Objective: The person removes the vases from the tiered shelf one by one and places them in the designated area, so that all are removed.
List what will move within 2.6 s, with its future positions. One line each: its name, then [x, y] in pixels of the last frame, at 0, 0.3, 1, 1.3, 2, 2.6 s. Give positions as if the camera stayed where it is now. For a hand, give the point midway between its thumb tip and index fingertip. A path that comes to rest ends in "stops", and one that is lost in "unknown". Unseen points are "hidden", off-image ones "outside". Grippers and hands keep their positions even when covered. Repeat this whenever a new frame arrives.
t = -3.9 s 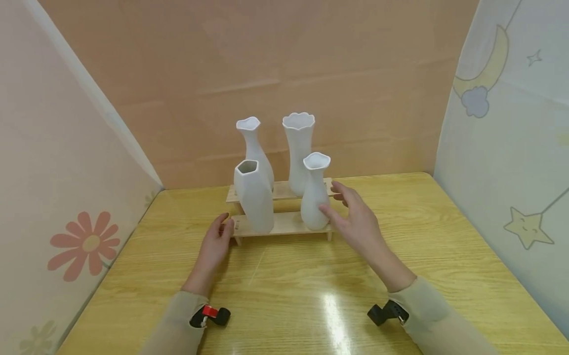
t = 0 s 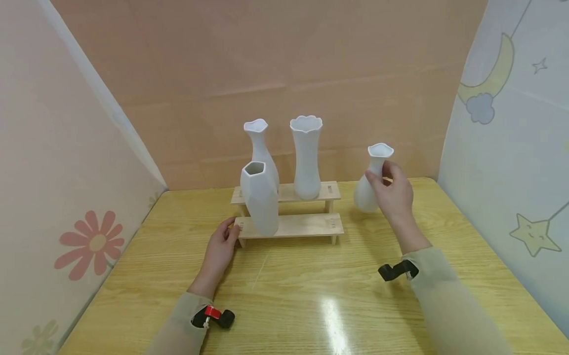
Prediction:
right hand: [380, 167] [382, 168] [387, 169] [388, 169] [399, 162] [369, 167]

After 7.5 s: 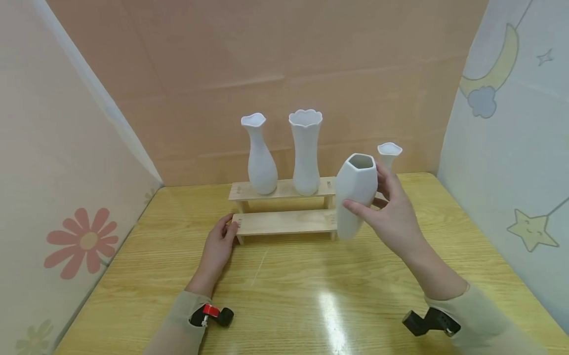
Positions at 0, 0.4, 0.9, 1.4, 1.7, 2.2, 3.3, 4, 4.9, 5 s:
white faceted vase: [355, 196] [389, 191] [418, 183] [424, 179] [424, 177] [421, 177] stops
right hand: [363, 182] [398, 177] [433, 167] [441, 162] [440, 159] [436, 160] [435, 160] [440, 158] [430, 145] [421, 145]

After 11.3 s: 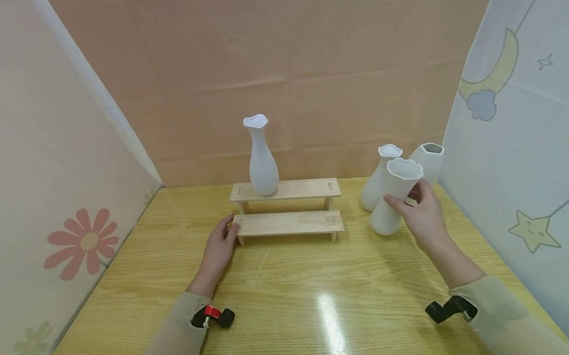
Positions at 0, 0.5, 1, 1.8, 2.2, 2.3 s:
right hand: [402, 185] [404, 187] [405, 190] [424, 166] [398, 156] [388, 155]

